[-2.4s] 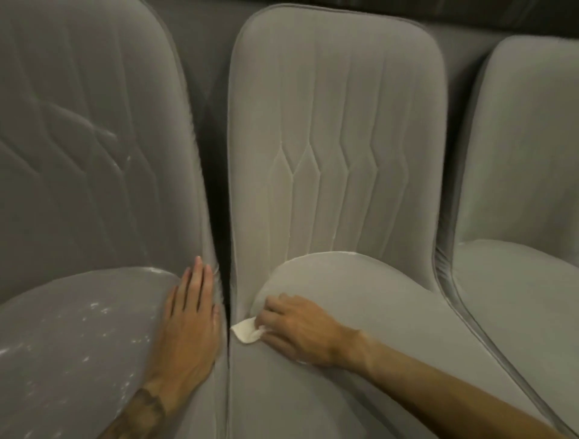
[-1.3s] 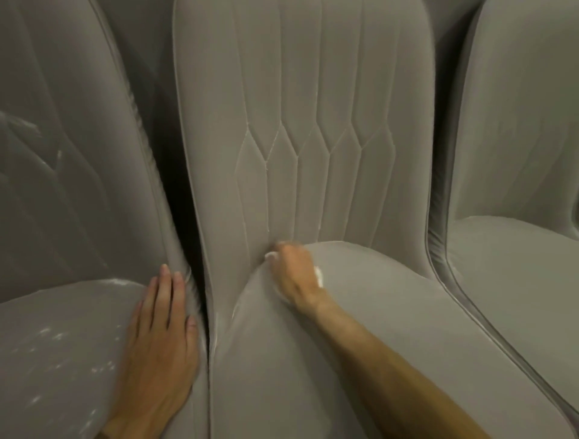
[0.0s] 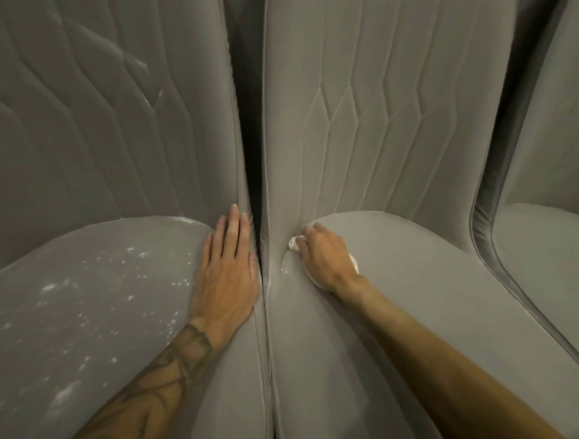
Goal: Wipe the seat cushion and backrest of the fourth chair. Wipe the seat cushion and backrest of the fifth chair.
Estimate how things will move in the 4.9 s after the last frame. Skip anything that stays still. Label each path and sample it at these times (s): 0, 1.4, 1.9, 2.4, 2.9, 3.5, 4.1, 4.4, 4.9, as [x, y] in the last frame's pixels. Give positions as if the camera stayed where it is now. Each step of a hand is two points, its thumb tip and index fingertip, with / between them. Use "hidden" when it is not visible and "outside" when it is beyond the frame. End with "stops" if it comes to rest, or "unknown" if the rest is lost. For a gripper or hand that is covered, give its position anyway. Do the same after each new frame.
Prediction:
small white cleaning cloth: [303, 252] [271, 298] [234, 285] [172, 267] [154, 244] [169, 228] [135, 242] [181, 247] [171, 252]
left hand: [247, 253]/[239, 216] [168, 304]/[161, 274] [91, 302]/[104, 278] [26, 270]/[56, 259] outside outside outside stops
right hand: [300, 236]/[305, 244] [262, 293]/[257, 281] [223, 297]/[244, 269] [169, 260]/[190, 252] [154, 238]/[170, 230] [164, 223]/[185, 217] [132, 242]/[148, 238] [175, 246]/[193, 242] [167, 251]/[181, 247]

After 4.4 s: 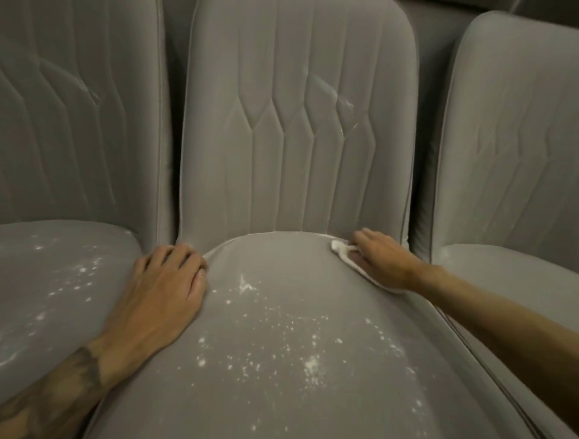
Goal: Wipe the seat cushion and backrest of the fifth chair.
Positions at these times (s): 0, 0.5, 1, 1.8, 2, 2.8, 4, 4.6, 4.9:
small white cleaning cloth: [346, 253] [340, 257] [341, 289] [356, 301] [369, 313] [355, 343] [268, 300] [293, 255] [251, 292]
right hand: [346, 251]/[355, 250] [341, 254]/[347, 253] [344, 293]/[350, 290] [359, 304]/[365, 305] [376, 316]/[378, 313] [365, 345]/[370, 345] [272, 301]/[283, 297] [294, 250]/[302, 250] [256, 292]/[264, 288]

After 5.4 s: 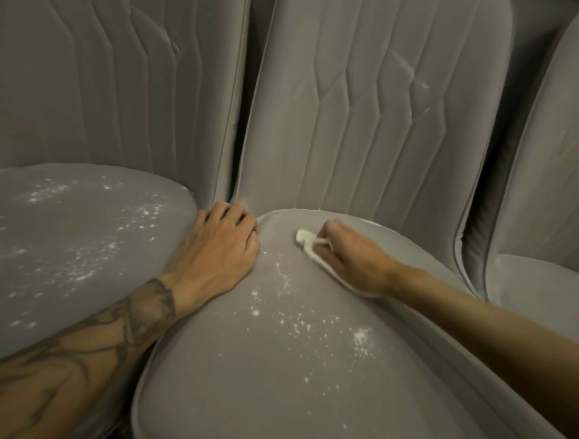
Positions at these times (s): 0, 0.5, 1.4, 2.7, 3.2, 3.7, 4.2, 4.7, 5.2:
small white cleaning cloth: [309, 244] [307, 227] [266, 218] [222, 257] [215, 309] [235, 277] [273, 249] [294, 255] [292, 292]
left hand: [251, 232]/[248, 232] [242, 228]/[247, 228] [206, 234]/[218, 216] [207, 232]/[219, 215] [215, 239]/[219, 216] stops
right hand: [312, 246]/[321, 246] [310, 222]/[318, 223] [266, 214]/[272, 213] [224, 259]/[224, 251] [220, 308]/[225, 301] [241, 274]/[241, 267] [278, 246]/[278, 243] [297, 256]/[298, 251] [297, 293]/[297, 287]

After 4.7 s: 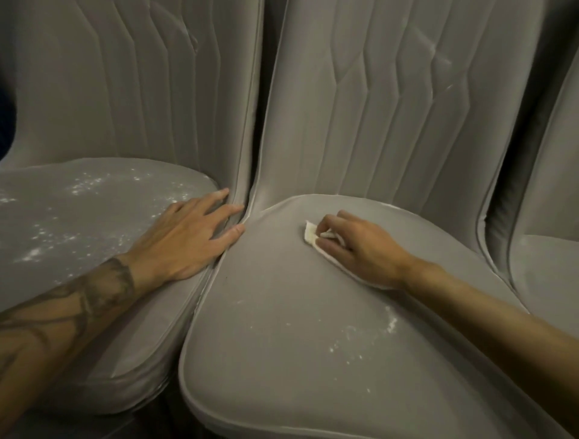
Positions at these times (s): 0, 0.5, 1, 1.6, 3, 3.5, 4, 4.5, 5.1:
small white cleaning cloth: [315, 238] [315, 272] [321, 324] [330, 252] [207, 328] [233, 377] [282, 350] [327, 293] [360, 279]
right hand: [318, 238]/[318, 234] [319, 273]/[319, 267] [332, 328]/[330, 319] [332, 250]/[337, 246] [215, 323]/[213, 314] [246, 374]/[242, 363] [296, 350]/[288, 340] [338, 294]/[332, 285] [366, 282]/[364, 274]

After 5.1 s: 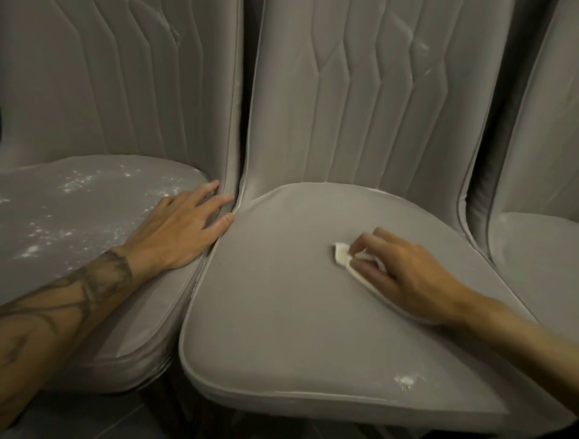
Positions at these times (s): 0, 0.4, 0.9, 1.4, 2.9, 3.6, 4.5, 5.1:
small white cleaning cloth: [346, 259] [367, 249] [362, 279] [395, 300] [277, 338] [296, 301] [216, 235] [206, 247]
left hand: [230, 215]/[231, 195] [230, 215]/[232, 195] [231, 215]/[230, 197] [230, 216]/[230, 197] [231, 214]/[228, 191] [231, 217]/[230, 198] [217, 205]/[226, 195] [233, 213]/[228, 202]
right hand: [352, 261]/[350, 254] [370, 252]/[371, 247] [372, 283]/[368, 276] [407, 303]/[400, 295] [283, 347]/[293, 333] [300, 304]/[311, 296] [216, 240]/[227, 242] [199, 252]/[213, 258]

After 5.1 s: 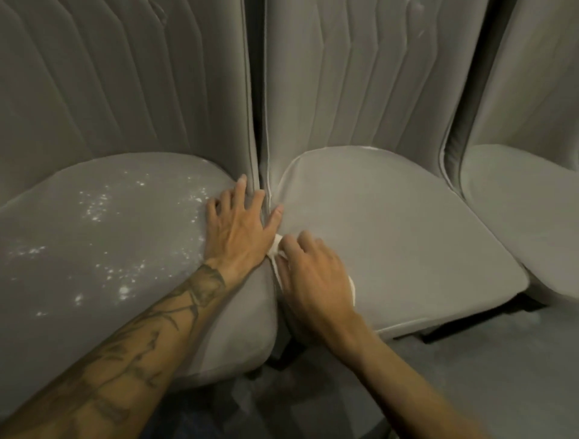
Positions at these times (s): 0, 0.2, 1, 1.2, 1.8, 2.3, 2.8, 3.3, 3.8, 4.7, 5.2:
small white cleaning cloth: [279, 249] [319, 316] [401, 300] [340, 296] [456, 262] [477, 227] [437, 181] [368, 146] [345, 147] [327, 147] [308, 153]
left hand: [277, 208]/[260, 194] [283, 213]/[260, 194] [287, 214]/[262, 194] [287, 214]/[263, 193] [283, 212]/[260, 193] [283, 214]/[261, 193] [282, 215]/[260, 195] [284, 213]/[262, 197] [282, 181]/[273, 160] stops
right hand: [277, 255]/[285, 255] [319, 334]/[328, 331] [402, 312]/[410, 319] [341, 313]/[349, 315] [462, 271]/[468, 279] [481, 225]/[489, 234] [439, 179]/[445, 181] [370, 142]/[371, 145] [346, 150]/[348, 152] [328, 151]/[329, 152] [307, 156]/[309, 158]

